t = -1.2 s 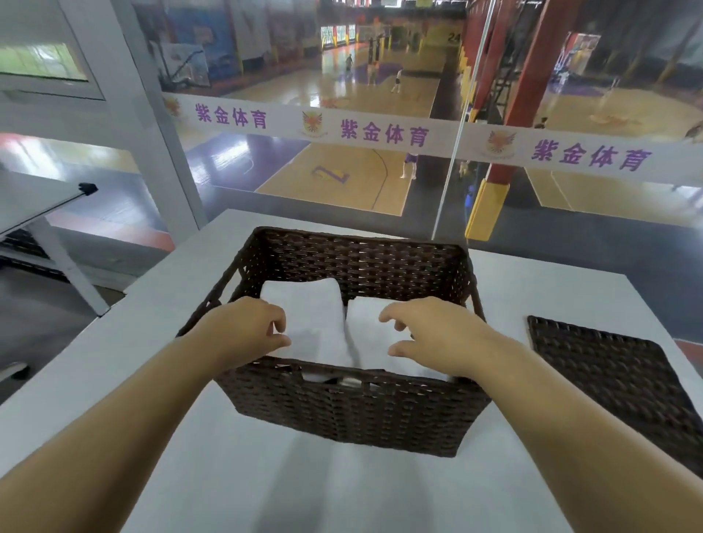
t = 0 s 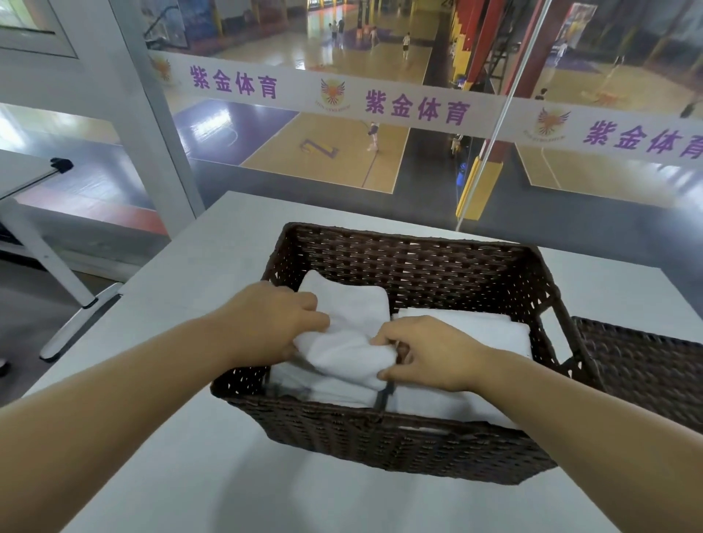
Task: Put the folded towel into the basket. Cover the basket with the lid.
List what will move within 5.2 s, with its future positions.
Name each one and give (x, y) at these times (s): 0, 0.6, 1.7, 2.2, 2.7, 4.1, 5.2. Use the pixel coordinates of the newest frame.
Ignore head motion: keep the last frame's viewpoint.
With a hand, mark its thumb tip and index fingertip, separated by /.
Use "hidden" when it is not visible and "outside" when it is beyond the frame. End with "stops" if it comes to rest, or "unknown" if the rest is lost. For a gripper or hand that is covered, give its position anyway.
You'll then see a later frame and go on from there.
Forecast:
folded white towel: (344, 327) (351, 344) hidden hidden hidden hidden hidden
brown woven basket lid: (654, 376) (654, 376) (654, 422) (630, 453) (608, 469) (669, 448) (416, 280)
left hand: (296, 339)/(324, 330) (341, 360)/(338, 335) outside outside outside/(599, 522) outside/(694, 492) (266, 343)/(245, 352)
right hand: (377, 374)/(372, 349) (440, 366)/(423, 323) outside outside outside outside (618, 407)/(654, 397)

